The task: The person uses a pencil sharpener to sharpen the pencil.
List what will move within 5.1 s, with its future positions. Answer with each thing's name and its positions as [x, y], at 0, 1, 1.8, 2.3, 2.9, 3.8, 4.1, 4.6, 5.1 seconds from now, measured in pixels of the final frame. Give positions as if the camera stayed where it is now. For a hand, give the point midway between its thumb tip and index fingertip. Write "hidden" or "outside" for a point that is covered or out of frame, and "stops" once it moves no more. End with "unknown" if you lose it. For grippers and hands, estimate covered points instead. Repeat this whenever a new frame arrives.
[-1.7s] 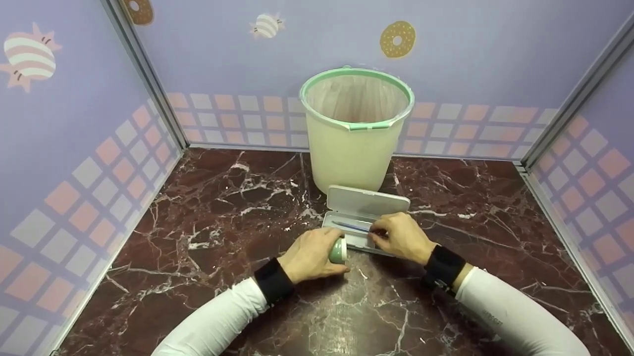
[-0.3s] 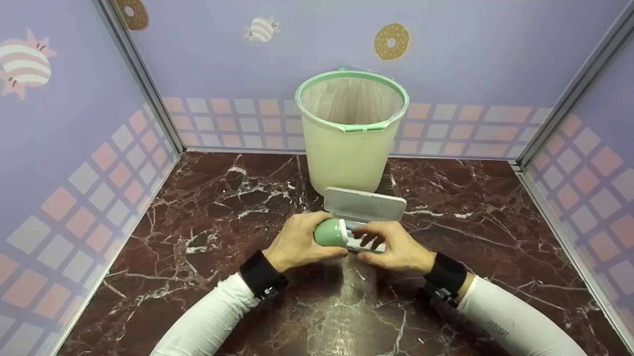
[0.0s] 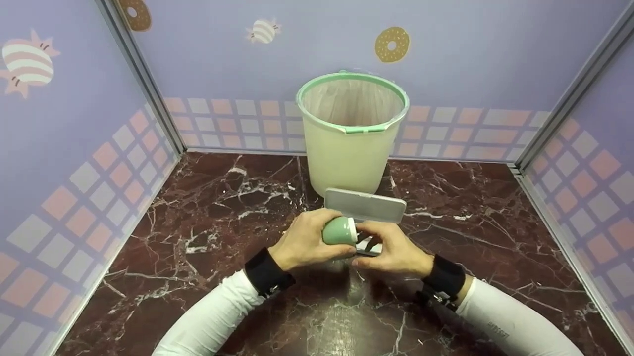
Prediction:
green pencil sharpener: [339, 231] [346, 228] [346, 230] [330, 233] [332, 235] [339, 242] [340, 245] [342, 247] [343, 249]
clear plastic shavings drawer: hidden hidden hidden [363, 238] [385, 207] [402, 135] [398, 114] [386, 102] [381, 100]
left hand: [345, 232] [351, 228] [347, 234] [334, 234] [336, 237] [342, 245] [342, 246] [342, 250] [344, 252]
right hand: [347, 242] [350, 237] [352, 244] [366, 236] [389, 201] [406, 135] [402, 116] [387, 101] [382, 97]

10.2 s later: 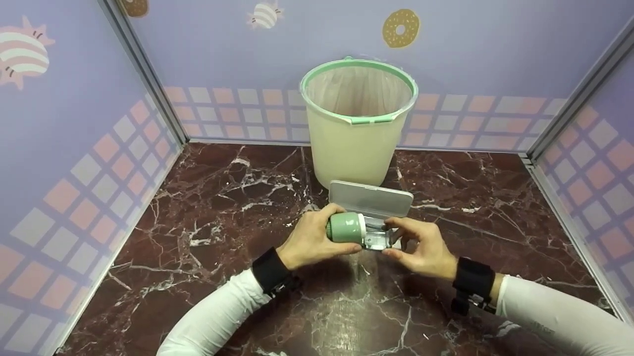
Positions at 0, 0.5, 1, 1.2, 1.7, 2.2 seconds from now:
green pencil sharpener: [346, 228] [347, 232] [355, 241] [357, 244] [360, 249] [364, 254]
clear plastic shavings drawer: [377, 235] [374, 243] [375, 250] [377, 252] hidden hidden
left hand: [349, 229] [351, 233] [357, 240] [359, 243] [363, 248] [364, 255]
right hand: [381, 233] [378, 239] [370, 245] [368, 249] [364, 256] [363, 258]

